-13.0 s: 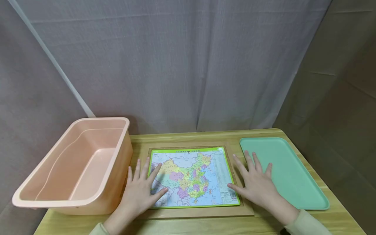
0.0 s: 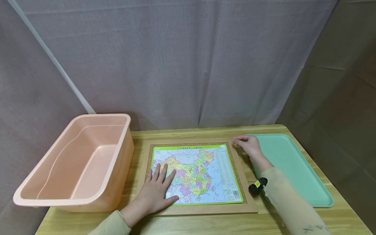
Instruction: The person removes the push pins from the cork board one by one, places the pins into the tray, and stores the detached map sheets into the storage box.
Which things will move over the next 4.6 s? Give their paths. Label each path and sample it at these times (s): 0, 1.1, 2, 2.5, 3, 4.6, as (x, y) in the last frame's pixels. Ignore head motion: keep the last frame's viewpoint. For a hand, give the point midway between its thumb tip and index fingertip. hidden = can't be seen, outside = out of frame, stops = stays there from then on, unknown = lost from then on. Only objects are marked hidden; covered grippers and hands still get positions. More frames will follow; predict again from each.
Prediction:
right hand: (239, 139) (255, 143) (263, 148) (263, 150) (263, 151) (255, 141)

